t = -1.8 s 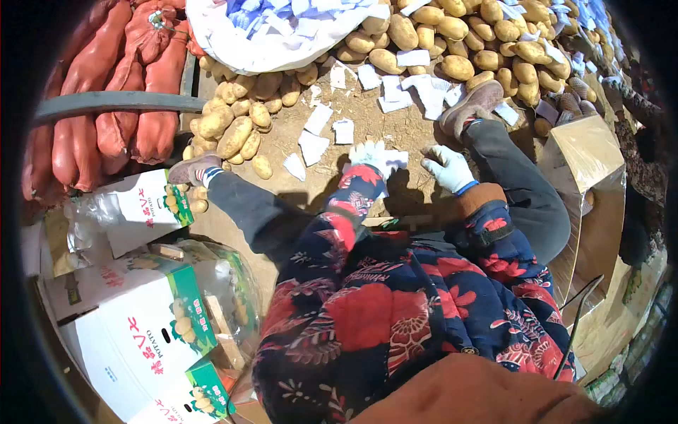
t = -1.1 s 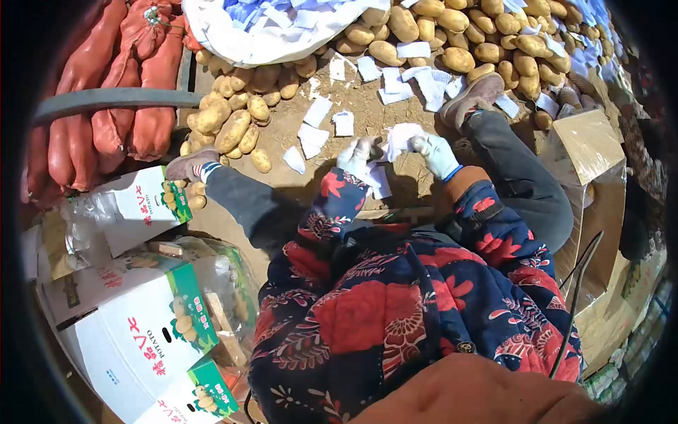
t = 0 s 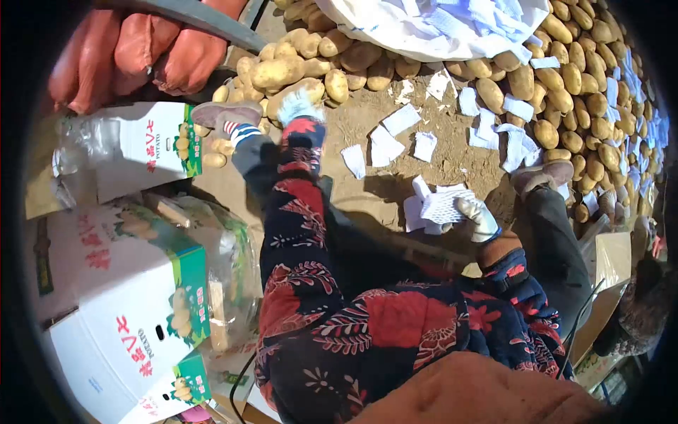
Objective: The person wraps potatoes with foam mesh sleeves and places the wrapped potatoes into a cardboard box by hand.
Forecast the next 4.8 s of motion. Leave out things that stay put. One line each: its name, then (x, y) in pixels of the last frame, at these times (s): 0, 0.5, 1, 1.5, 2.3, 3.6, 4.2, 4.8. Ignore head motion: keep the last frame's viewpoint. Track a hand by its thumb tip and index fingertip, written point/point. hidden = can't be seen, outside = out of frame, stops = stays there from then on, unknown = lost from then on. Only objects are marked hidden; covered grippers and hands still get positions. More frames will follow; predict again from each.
large long potato: (295, 98) (329, 117) (465, 209) (471, 213) (471, 213) (471, 213) (474, 204) (478, 192)
white foam mesh sleeve: (445, 206) (461, 181) (500, 221) (475, 192) (586, 215) hidden hidden hidden
white foam mesh sleeve: hidden hidden hidden hidden (436, 193) (480, 201) (483, 210) (511, 193)
left hand: (323, 106)/(307, 86) (317, 109)/(316, 105) (475, 182)/(479, 176) (464, 191)/(462, 186) (454, 185)/(451, 176) (481, 184)/(480, 187) (503, 217)/(504, 202) (478, 184)/(469, 180)
right hand: (460, 202)/(443, 193) (472, 185)/(463, 173) (514, 216)/(484, 185) (501, 193)/(505, 181) (591, 237)/(594, 231) (503, 214)/(500, 202) (523, 220)/(512, 217) (517, 212)/(502, 187)

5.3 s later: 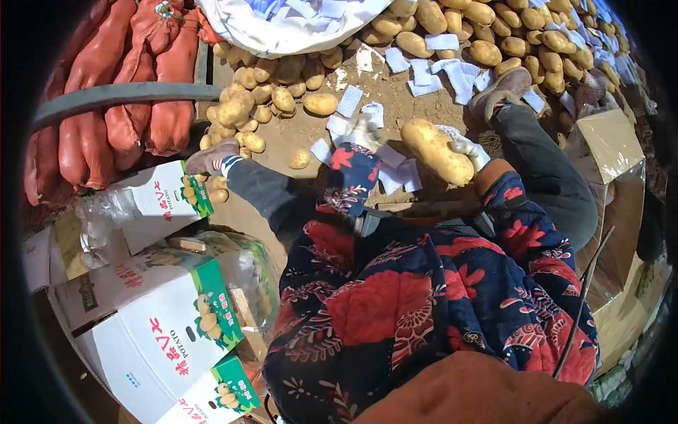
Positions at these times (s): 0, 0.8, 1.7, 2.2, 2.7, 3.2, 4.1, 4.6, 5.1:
large long potato: (436, 152) (439, 147) (477, 151) stops
oval potato: (321, 104) (321, 104) (321, 104) (321, 104) (322, 100) (419, 147) (437, 126) (449, 123) (449, 123)
white foam mesh sleeve: (449, 134) (425, 125) (470, 152) stops
white foam mesh sleeve: (372, 114) (372, 114) (416, 148) (414, 158) (424, 142) (427, 137) (436, 129) (444, 128) (452, 127)
white foam mesh sleeve: (350, 101) (350, 101) (350, 101) (350, 101) (350, 101) (350, 101) (362, 103) (410, 122) (408, 140)
left hand: (365, 117)/(370, 116) (414, 140)/(412, 139) (415, 137)/(415, 135) (418, 136)/(414, 130) (329, 94)/(317, 93) (442, 157)/(444, 139) (357, 109)/(346, 108) (398, 133)/(392, 129) (393, 125)/(397, 122)
right hand: (453, 144)/(428, 127) (438, 147)/(439, 119) (426, 141)/(427, 125) (419, 162)/(407, 153) (425, 133)/(418, 131) (445, 134)/(412, 124) (430, 130)/(428, 118) (429, 125)/(437, 97) (417, 138)/(401, 131)

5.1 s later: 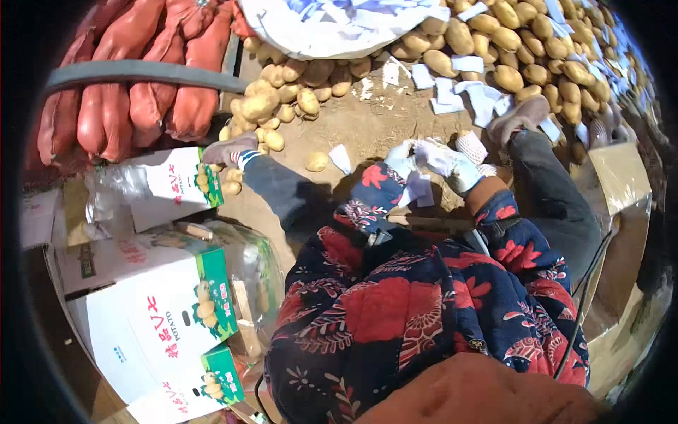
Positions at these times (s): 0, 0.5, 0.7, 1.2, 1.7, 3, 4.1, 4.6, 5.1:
small oval potato: (308, 101) (306, 99) (305, 98) (442, 145) (459, 123) (471, 102) stops
long thick potato: (261, 104) (261, 104) (261, 104) (261, 104) (261, 104) (261, 104) (417, 159) (437, 136) (440, 126)
white foam mesh sleeve: (429, 155) (419, 168) (424, 162) (434, 160) (460, 125) (473, 101) stops
white foam mesh sleeve: hidden (403, 170) (403, 170) (403, 170) (403, 170) (406, 195) (418, 177) (443, 142) (443, 135)
white foam mesh sleeve: (403, 133) (403, 133) (403, 133) (403, 133) (403, 133) (403, 133) (403, 133) (416, 144) (424, 151)
left hand: (416, 139)/(420, 136) (332, 91)/(307, 91) (320, 96)/(300, 98) (430, 145)/(438, 141) (407, 151)/(392, 132) (395, 141)/(394, 134) (400, 150)/(415, 155) (426, 159)/(422, 151) (419, 153)/(416, 151)
right hand: (438, 154)/(423, 146) (422, 158)/(413, 163) (432, 144)/(422, 145) (456, 139)/(436, 129) (460, 130)/(469, 110) (402, 180)/(392, 178) (444, 150)/(412, 144) (444, 140)/(450, 122) (437, 142)/(439, 127)

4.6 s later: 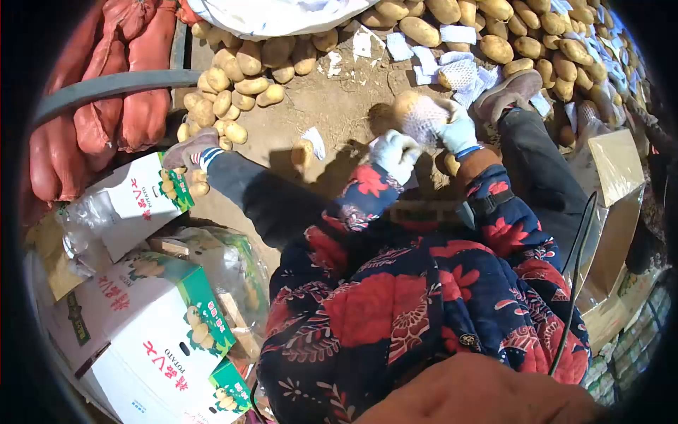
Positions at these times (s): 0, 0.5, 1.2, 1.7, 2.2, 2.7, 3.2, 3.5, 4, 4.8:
small oval potato: (457, 74) (457, 74) (457, 74) (457, 74) (457, 74) (457, 74) (444, 70) (416, 115) (502, 136) (592, 215)
small roundish potato: (302, 155) (302, 155) (302, 155) (304, 144) (389, 158) (368, 141) (380, 132) (392, 113) (365, 135) (604, 220)
white foam mesh sleeve: (459, 74) (459, 74) (459, 74) (459, 74) (459, 74) (459, 74) (452, 68) (464, 90) (492, 150) (583, 231)
white foam mesh sleeve: (407, 132) (407, 133) (385, 138) (390, 145) (383, 170) (369, 139) (379, 133) (374, 132) (367, 132) (569, 179)
left hand: (413, 146)/(407, 137) (401, 135)/(397, 132) (369, 129)/(378, 122) (311, 139)/(301, 139) (389, 152)/(397, 145) (353, 124)/(366, 121) (384, 111)/(365, 102) (396, 94)/(398, 101) (377, 125)/(347, 121) (587, 194)/(576, 137)
right hand: (430, 122)/(436, 100) (423, 124)/(425, 108) (408, 133)/(402, 130) (402, 138)/(387, 134) (420, 146)/(382, 134) (398, 119)/(394, 95) (444, 80)/(436, 52) (425, 117)/(403, 87) (519, 146)/(490, 116) (598, 218)/(591, 185)

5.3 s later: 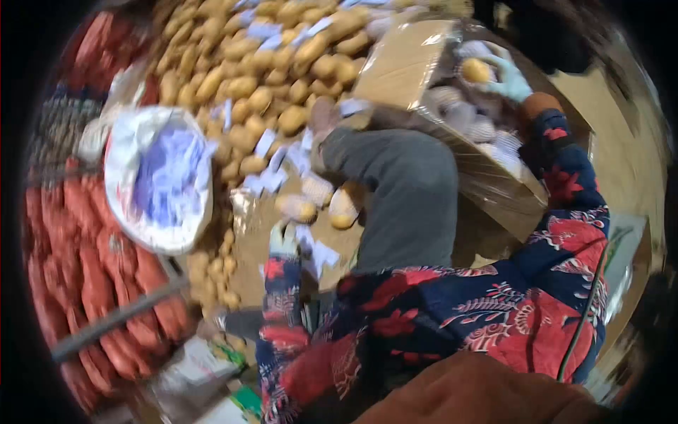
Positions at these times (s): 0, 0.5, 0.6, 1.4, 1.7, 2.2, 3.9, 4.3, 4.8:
white foam mesh sleeve: (323, 255) (323, 255) (319, 257) (287, 233) (303, 241) (283, 273) (453, 91) stops
left hand: (291, 224)/(287, 217) (314, 257)/(305, 249) (325, 256)/(321, 246) (275, 253)/(270, 246) (271, 247)/(268, 240) (254, 222)/(254, 220) (311, 227)/(309, 220) (307, 243)/(307, 239) (313, 243)/(310, 238)
right hand: (478, 85)/(474, 52) (445, 74)/(449, 64) (436, 76)/(431, 63) (283, 227)/(279, 222) (285, 239)/(285, 234) (269, 267)/(271, 270) (445, 64)/(438, 56) (455, 84)/(448, 69) (268, 220)/(255, 208)

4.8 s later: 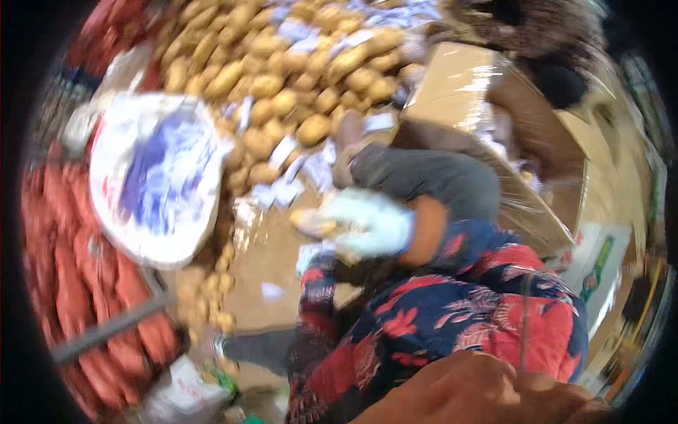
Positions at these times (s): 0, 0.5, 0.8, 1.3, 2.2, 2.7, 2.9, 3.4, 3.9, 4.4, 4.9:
smooth oblong potato: hidden hidden hidden hidden hidden hidden hidden (257, 239) (313, 269) (311, 267) (317, 255)
white foam mesh sleeve: (323, 251) (321, 251) (314, 250) (321, 249) (338, 252) (338, 252) (339, 252) (322, 232) (337, 243) (318, 274) (288, 275)
left hand: (332, 260)/(328, 255) (322, 249)/(316, 247) (313, 252)/(313, 241) (290, 250)/(303, 249) (235, 225)/(233, 227) (235, 221)/(223, 228) (237, 219)/(223, 228) (246, 247)/(249, 245) (283, 261)/(286, 255) (271, 270)/(279, 271) (285, 266)/(288, 267)
right hand: (346, 230)/(331, 216) (335, 245)/(332, 235) (321, 248)/(316, 243) (327, 249)/(322, 246) (323, 246)/(322, 250) (323, 246)/(325, 250) (324, 248)/(325, 250) (319, 246)/(312, 232) (325, 283)/(304, 255) (319, 259)/(301, 243) (333, 259)/(315, 235)

